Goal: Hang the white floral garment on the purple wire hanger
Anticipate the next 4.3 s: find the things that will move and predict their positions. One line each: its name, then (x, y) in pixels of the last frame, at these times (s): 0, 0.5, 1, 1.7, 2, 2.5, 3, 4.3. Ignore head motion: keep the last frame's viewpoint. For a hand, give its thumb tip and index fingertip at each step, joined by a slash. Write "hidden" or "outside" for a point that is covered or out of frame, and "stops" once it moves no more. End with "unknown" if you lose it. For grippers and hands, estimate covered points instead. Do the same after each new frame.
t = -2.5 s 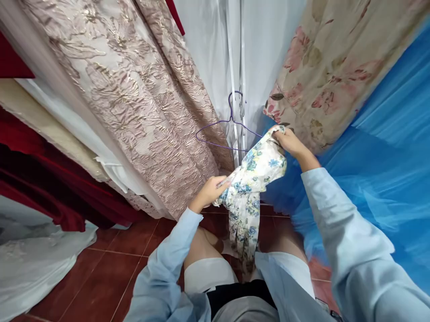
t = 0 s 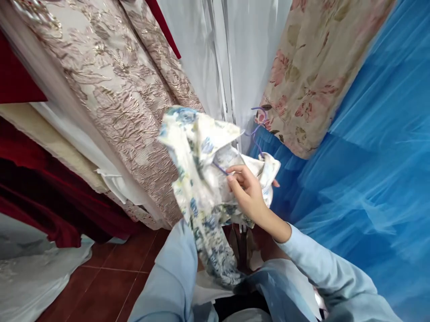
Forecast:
white floral garment: (208, 188) (223, 195) (233, 185) (241, 180) (241, 180) (237, 182) (238, 185) (247, 183)
purple wire hanger: (249, 141) (238, 138) (231, 135) stops
right hand: (229, 177)/(226, 175) (240, 211)/(236, 213) (228, 205)/(232, 200) (240, 209)/(245, 216) (240, 203)/(244, 212) (234, 141)/(238, 150) (238, 148)/(239, 154) (233, 196)/(237, 187)

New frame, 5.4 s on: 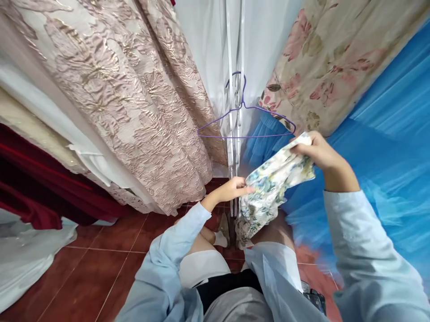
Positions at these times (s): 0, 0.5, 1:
white floral garment: (270, 186) (251, 172) (247, 168)
left hand: (257, 191)/(253, 194) (222, 176)/(220, 172) (196, 143)/(201, 145)
right hand: (287, 152)/(291, 153) (281, 121)/(280, 122) (275, 128)/(274, 130)

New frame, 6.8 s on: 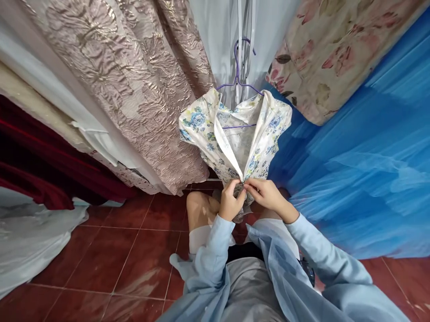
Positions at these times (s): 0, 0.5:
left hand: (244, 190)/(244, 185) (244, 193)/(243, 197)
right hand: (245, 188)/(246, 192) (246, 144)/(246, 147)

